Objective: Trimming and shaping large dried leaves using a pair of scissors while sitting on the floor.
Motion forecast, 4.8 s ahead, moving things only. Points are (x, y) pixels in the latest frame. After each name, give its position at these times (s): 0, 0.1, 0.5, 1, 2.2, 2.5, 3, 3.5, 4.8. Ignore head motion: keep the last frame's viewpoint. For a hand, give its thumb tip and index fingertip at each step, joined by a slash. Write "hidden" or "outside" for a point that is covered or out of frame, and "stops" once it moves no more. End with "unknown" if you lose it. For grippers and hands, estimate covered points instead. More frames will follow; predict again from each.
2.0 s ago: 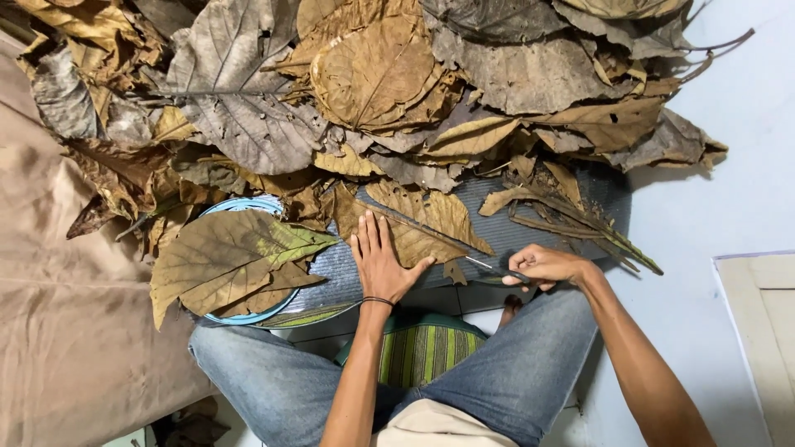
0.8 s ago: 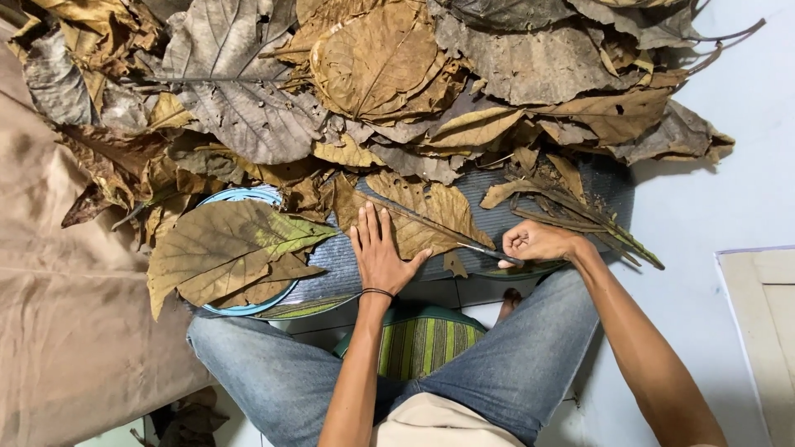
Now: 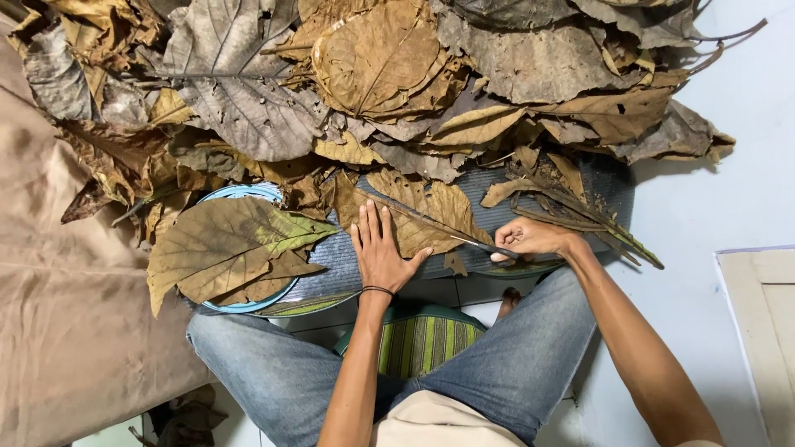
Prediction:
green-handled scissors: (487, 248) (485, 248) (481, 248) (478, 248) (455, 238) (453, 238) (449, 238) (442, 236) (436, 244)
left hand: (433, 250)/(387, 207) (432, 250)/(387, 206) (431, 249)/(387, 207) (433, 250)/(387, 208) (432, 249)/(387, 206) (430, 248)/(387, 206) (431, 250)/(387, 207) (430, 251)/(386, 208) (416, 249)/(377, 215)
right hand: (495, 257)/(505, 253) (492, 253)/(501, 251) (491, 254)/(501, 250) (483, 252)/(495, 248) (464, 241)/(473, 242) (462, 237)/(472, 240) (458, 238)/(467, 239) (449, 238)/(459, 238) (442, 242)/(451, 245)

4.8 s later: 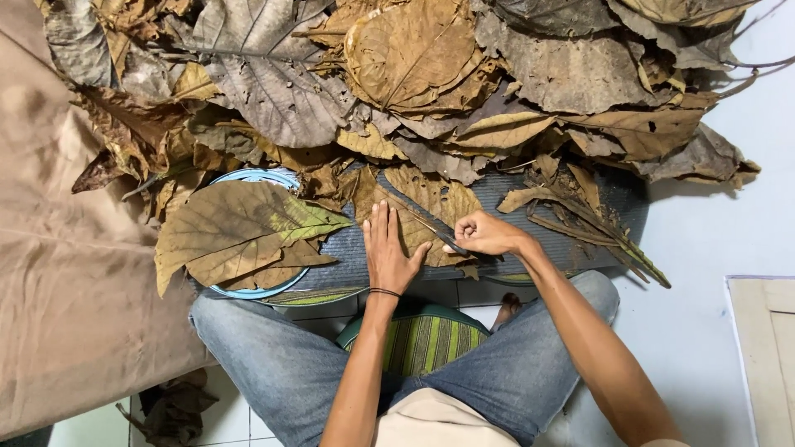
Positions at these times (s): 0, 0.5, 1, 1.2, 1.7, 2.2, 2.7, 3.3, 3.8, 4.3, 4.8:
green-handled scissors: (451, 243) (445, 240) (439, 235) (434, 232) (437, 232) (431, 232) (424, 231) (420, 228) (414, 223) (408, 221) (405, 217)
right hand: (457, 242)/(466, 245) (451, 241)/(460, 243) (447, 235)/(457, 238) (441, 233)/(451, 235) (444, 234)/(451, 236) (440, 237)/(447, 239) (434, 234)/(440, 234) (426, 231)/(432, 231) (421, 226)/(428, 228) (416, 224)/(423, 225) (411, 221)/(419, 222)

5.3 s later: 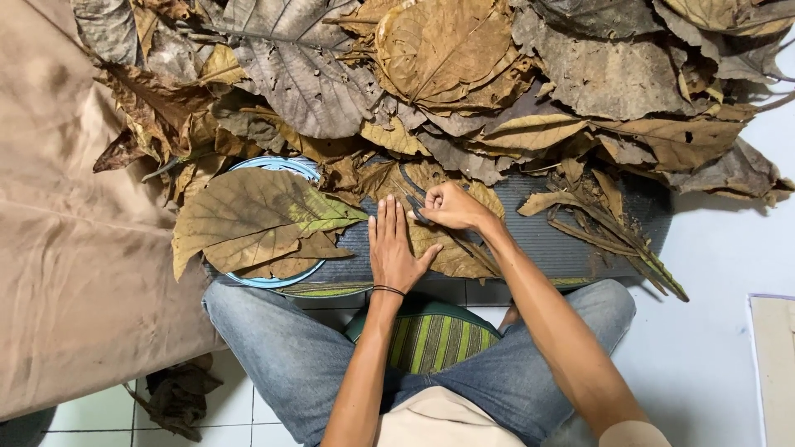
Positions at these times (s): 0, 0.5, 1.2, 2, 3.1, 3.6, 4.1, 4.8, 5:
green-handled scissors: (416, 209) (412, 204) (408, 200) (520, 238) (559, 244) stops
tan leaf half with holes: (460, 184) (460, 184) (460, 184) (460, 184) (460, 184) (460, 184) (460, 184) (459, 197) (449, 202)
thin brown leaf midrib: hidden hidden hidden (443, 224) (438, 207) (500, 210) (634, 226) (641, 220) (641, 220)
right hand: (422, 213)/(432, 216) (420, 210)/(428, 212) (414, 205)/(425, 207) (513, 234)/(523, 230) (464, 240)/(470, 236) (527, 243)/(525, 236) (638, 249)/(649, 233) (472, 193)/(486, 176) (469, 194)/(473, 191)

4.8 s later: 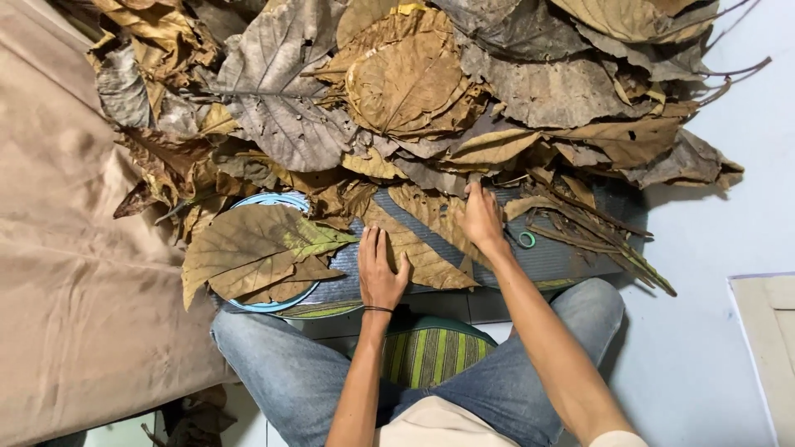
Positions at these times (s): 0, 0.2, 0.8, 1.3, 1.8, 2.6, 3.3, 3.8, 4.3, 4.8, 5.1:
tan leaf half with holes: (442, 217) (434, 223) (447, 230) (425, 236) (417, 240) (409, 247) (318, 231) (202, 271) (203, 253) (204, 253) (209, 250)
tan leaf half: (414, 252) (414, 252) (414, 252) (404, 264) (402, 260) (410, 261) (328, 254) (220, 285) (214, 271) stops
left hand: (402, 254)/(384, 232) (401, 254)/(384, 231) (382, 249)/(368, 231) (382, 245)/(357, 235) (390, 248)/(358, 230) (394, 243)/(369, 236) (327, 242)/(295, 243) (213, 277)/(193, 280) (254, 280)/(211, 263) (271, 276)/(237, 264) (252, 271)/(226, 262)
right hand: (456, 213)/(467, 196) (453, 214)/(457, 211) (463, 209)/(462, 206) (443, 222)/(443, 218) (433, 226)/(437, 227) (417, 251)/(425, 244) (335, 228)/(332, 195) (240, 249)/(219, 225) (254, 258)/(247, 242) (264, 264)/(244, 244) (251, 240)/(228, 221)

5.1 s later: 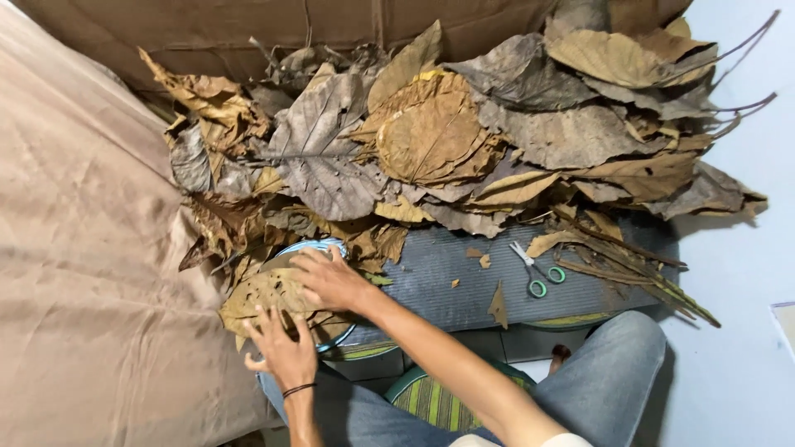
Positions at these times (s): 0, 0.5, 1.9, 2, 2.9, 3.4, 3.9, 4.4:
tan leaf half with holes: (271, 298) (290, 296) stops
small brown leaf: hidden hidden (435, 236) (437, 259) (451, 275) stops
small pointed leaf scrap: (498, 307) (498, 307) (498, 307) (498, 307) (519, 298) (599, 236) (604, 250) (604, 250)
left hand: (300, 318)/(277, 310) (365, 183)/(353, 165) (445, 245)/(417, 240) (447, 267)/(424, 262) (477, 301)/(465, 270) (477, 301)/(465, 270) (482, 300)/(462, 268) (482, 299)/(470, 269)
right hand: (300, 288)/(281, 272) (426, 160)/(424, 147) (469, 247)/(470, 240) (469, 259)/(468, 252) (513, 292)/(511, 284) (589, 241)/(588, 235) (540, 281)/(551, 273) (559, 284)/(566, 274)

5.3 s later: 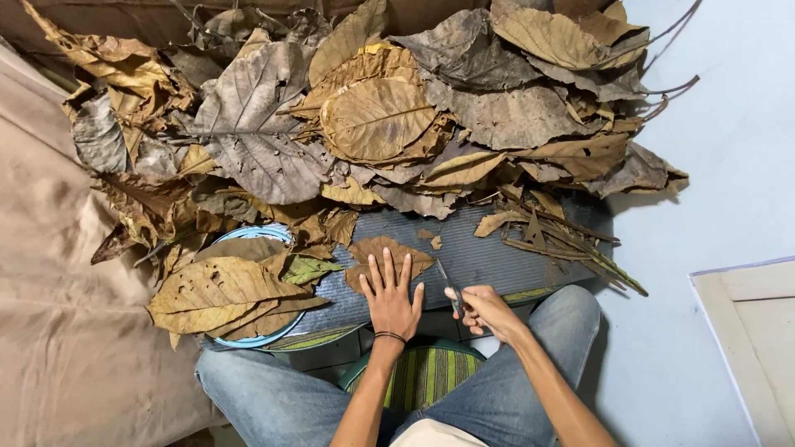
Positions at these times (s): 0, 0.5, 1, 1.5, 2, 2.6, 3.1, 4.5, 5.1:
left hand: (421, 283)/(409, 253) (421, 283)/(409, 253) (420, 283)/(415, 255) (421, 283)/(416, 255) (421, 283)/(415, 256) (424, 281)/(418, 258) (423, 273)/(416, 260) (416, 268)/(418, 261) (417, 267)/(413, 264)

